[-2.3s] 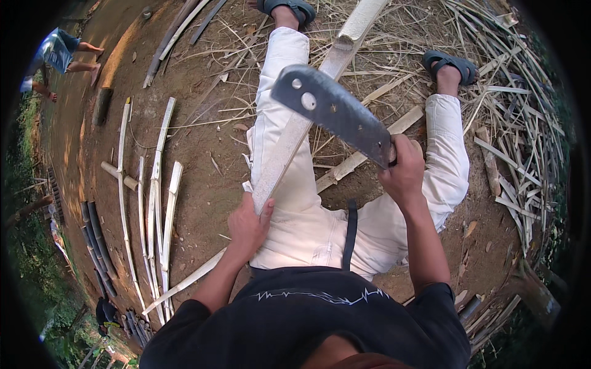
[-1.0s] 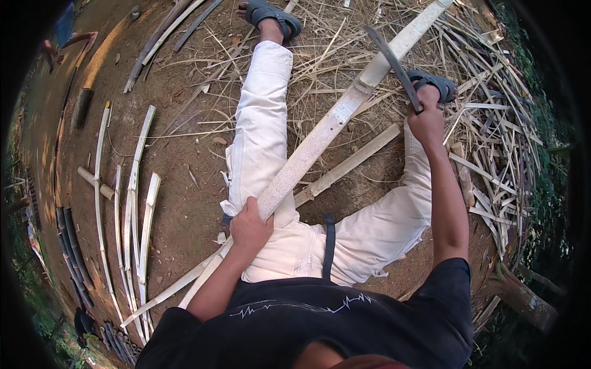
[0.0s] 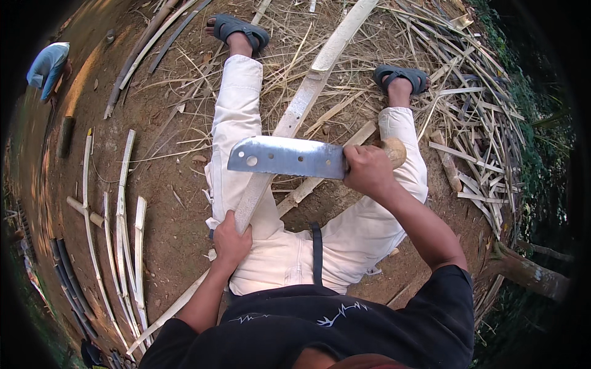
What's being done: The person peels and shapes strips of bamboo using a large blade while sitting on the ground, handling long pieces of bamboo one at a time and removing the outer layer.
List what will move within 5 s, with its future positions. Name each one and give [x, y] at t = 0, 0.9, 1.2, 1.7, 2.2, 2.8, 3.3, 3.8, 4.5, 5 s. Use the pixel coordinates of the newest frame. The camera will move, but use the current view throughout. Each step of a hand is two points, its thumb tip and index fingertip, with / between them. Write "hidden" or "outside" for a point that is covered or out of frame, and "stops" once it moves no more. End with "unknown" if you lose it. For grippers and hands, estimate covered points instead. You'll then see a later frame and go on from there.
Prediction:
large steel cleaver with wooden handle: [309, 159] [338, 92] [321, 127] [329, 138] [367, 94] [358, 123] [437, 67] [336, 121] [385, 89] [417, 72]
long pale bamboo slat: [284, 131] [274, 145] [268, 170] [275, 186] [280, 174] [294, 157] [295, 172] [287, 159] [292, 161] [289, 151]
left hand: [250, 227]/[238, 218] [246, 239]/[233, 233] [237, 252]/[227, 241] [223, 272]/[214, 264] [219, 264]/[203, 242] [279, 193]/[270, 188] [251, 239]/[243, 232] [261, 211]/[247, 204] [233, 186]/[218, 172] [226, 251]/[211, 249]
right hand: [349, 165]/[351, 161] [377, 105]/[383, 101] [369, 115]/[370, 108] [370, 125]/[370, 118] [392, 120]/[397, 108] [394, 134]/[398, 127] [444, 105]/[447, 102] [356, 155]/[366, 156] [337, 111]/[351, 117] [377, 75]/[387, 88]

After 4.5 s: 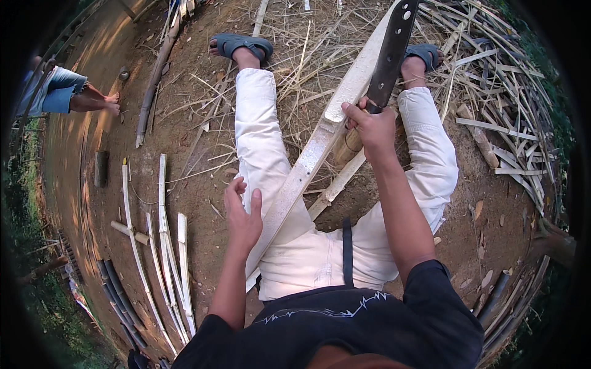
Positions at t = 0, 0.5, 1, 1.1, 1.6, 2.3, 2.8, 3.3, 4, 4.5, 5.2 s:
large steel cleaver with wooden handle: [386, 69] [411, 43] [419, 52] [428, 58] [480, 169] [465, 210] [485, 147] [393, 88] [322, 103] [317, 96] [303, 119]
long pale bamboo slat: [309, 161] [304, 152] [317, 152] [312, 152] [273, 137] [275, 125] [258, 180] [257, 174] [260, 179] [256, 196] [249, 185]
left hand: [258, 194]/[243, 183] [262, 256]/[248, 255] [296, 214]/[275, 218] [291, 211]/[272, 219] [267, 144]/[259, 171] [270, 114]/[270, 143] [253, 209]/[235, 209] [247, 208]/[240, 220] [249, 221]/[237, 210] [221, 278]/[210, 273] [209, 273]/[204, 272]
right hand: [344, 103]/[359, 107] [371, 57]/[386, 68] [384, 75]/[395, 82] [391, 78]/[402, 86] [447, 168]/[451, 178] [436, 217]/[438, 224] [469, 143]/[464, 151] [396, 100]/[391, 119] [328, 109]/[337, 125] [327, 107]/[334, 123] [318, 133]/[331, 147]

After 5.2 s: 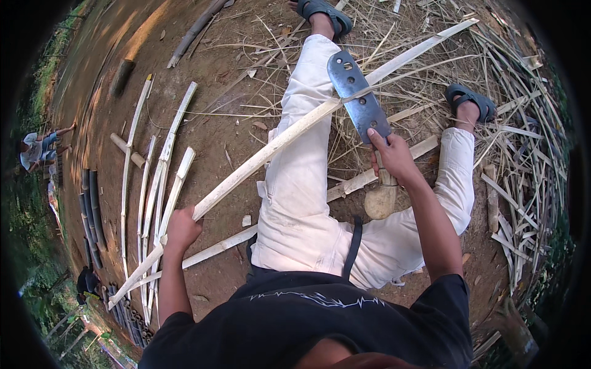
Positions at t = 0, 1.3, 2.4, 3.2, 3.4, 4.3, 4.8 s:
large steel cleaver with wooden handle: [364, 109] [304, 174] [372, 145] [393, 103] [368, 150] [407, 95] [407, 96]
long pale bamboo slat: [277, 146] [253, 181] [310, 166] [314, 160] [303, 172] [314, 155] [300, 156]
left hand: [201, 219]/[197, 216] [216, 225]/[206, 217] [248, 237]/[237, 227] [256, 228]/[246, 218] [250, 231]/[239, 221] [251, 229]/[241, 219] [225, 247]/[214, 237]
right hand: [372, 128]/[376, 146] [347, 197]/[347, 166] [408, 158]/[414, 158] [407, 140]/[416, 140] [406, 144]/[413, 141] [415, 127]/[424, 129] [421, 128]/[429, 128]

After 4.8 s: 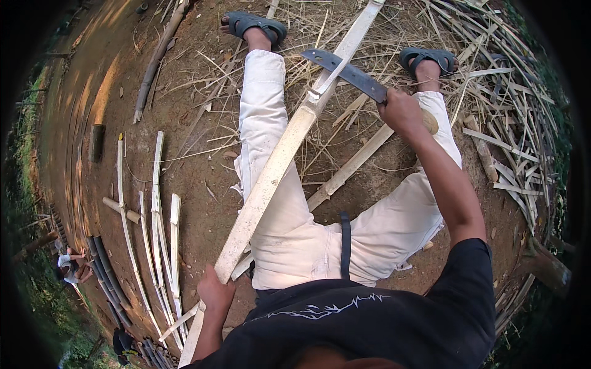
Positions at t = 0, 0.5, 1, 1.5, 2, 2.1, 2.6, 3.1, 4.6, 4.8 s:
large steel cleaver with wooden handle: [357, 79] [346, 80] [333, 76] [338, 77] [345, 73] [376, 34] [381, 21] [318, 117] [314, 152] [349, 88]
long pale bamboo slat: [273, 173] [261, 171] [257, 187] [251, 177] [248, 173] [251, 176] [253, 181] [260, 184] [275, 197] [284, 186]
left hand: [229, 278]/[216, 272] [211, 290]/[201, 286] [205, 312]/[196, 308] [195, 306]/[186, 300] [187, 309]/[176, 296] [184, 310]/[174, 299] [191, 311]/[181, 303] [222, 285]/[209, 282] [253, 248]/[256, 267] [253, 255]/[255, 275]
right hand: [381, 107]/[390, 103] [373, 98]/[379, 94] [366, 78]/[369, 75] [371, 71]/[374, 67] [376, 62]/[379, 60] [382, 53]/[388, 54] [383, 43]/[388, 45] [341, 140]/[348, 137] [351, 147]/[354, 138] [365, 126]/[372, 121]

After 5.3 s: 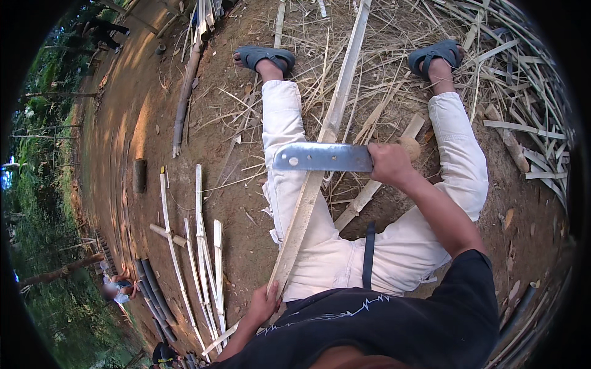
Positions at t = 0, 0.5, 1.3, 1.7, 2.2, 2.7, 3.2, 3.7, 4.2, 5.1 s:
large steel cleaver with wooden handle: [338, 158] [329, 170] [353, 87] [347, 119] [347, 121] [348, 120] [342, 141] [328, 175] [355, 112] [341, 142]
long pale bamboo slat: [305, 205] [296, 218] [297, 211] [300, 203] [306, 183] [311, 181] [312, 193] [311, 204] [319, 196] [318, 195]
left hand: [276, 284]/[279, 297] [258, 295]/[268, 310] [254, 313]/[257, 325] [254, 248]/[249, 247] [320, 150]/[324, 159] [313, 192]/[317, 199] [309, 228]/[311, 237] [309, 229]/[310, 240] [306, 251]/[308, 261] [303, 254]/[304, 266]
right hand: [374, 159]/[376, 153] [364, 160]/[367, 152] [382, 104]/[385, 101] [376, 136]/[379, 132] [368, 145]/[376, 134] [367, 144]/[378, 136] [374, 158]/[377, 151] [364, 164]/[369, 158] [379, 136]/[383, 129] [376, 143]/[380, 135]

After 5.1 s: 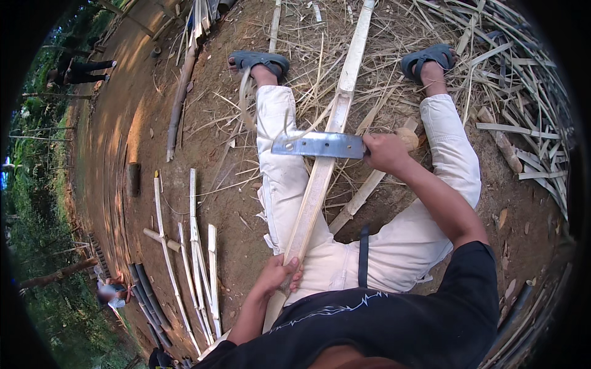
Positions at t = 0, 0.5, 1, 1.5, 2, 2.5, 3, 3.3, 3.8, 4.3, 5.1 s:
large steel cleaver with wooden handle: [334, 145] [359, 109] [352, 107] [334, 131] [349, 109] [351, 113] [341, 115] [342, 93] [326, 146] [352, 82] [373, 34]
long pale bamboo slat: [312, 198] [312, 202] [309, 199] [299, 200] [296, 209] [299, 210] [304, 188] [303, 176] [306, 187] [311, 188] [314, 181]
left hand: [298, 257]/[299, 269] [293, 261]/[294, 273] [291, 269]/[292, 279] [274, 285]/[275, 294] [263, 306]/[266, 309] [273, 235]/[273, 227] [321, 147]/[325, 166] [312, 170]/[313, 192] [311, 191]/[313, 207] [304, 210]/[308, 227] [294, 235]/[297, 251]
right hand: [369, 146]/[374, 138] [381, 126]/[385, 122] [377, 125]/[382, 121] [369, 141]/[371, 136] [376, 127]/[379, 126] [372, 133]/[377, 130] [366, 136]/[374, 130] [383, 105]/[384, 102] [367, 136]/[369, 132] [381, 106]/[388, 101] [406, 56]/[410, 51]

